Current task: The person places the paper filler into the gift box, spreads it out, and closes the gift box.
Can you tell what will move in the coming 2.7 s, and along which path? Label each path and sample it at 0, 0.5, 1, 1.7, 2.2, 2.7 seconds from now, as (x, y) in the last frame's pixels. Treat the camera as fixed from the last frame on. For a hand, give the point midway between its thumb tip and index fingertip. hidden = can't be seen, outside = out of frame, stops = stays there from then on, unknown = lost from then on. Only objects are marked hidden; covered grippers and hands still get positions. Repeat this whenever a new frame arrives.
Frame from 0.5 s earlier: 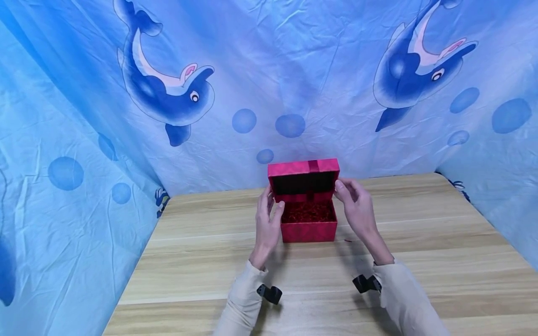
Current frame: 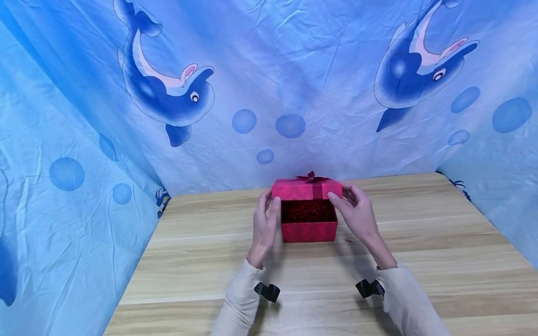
left hand: (272, 193) (276, 199) (277, 203) (278, 208) stops
right hand: (328, 190) (327, 199) (327, 204) (327, 210) stops

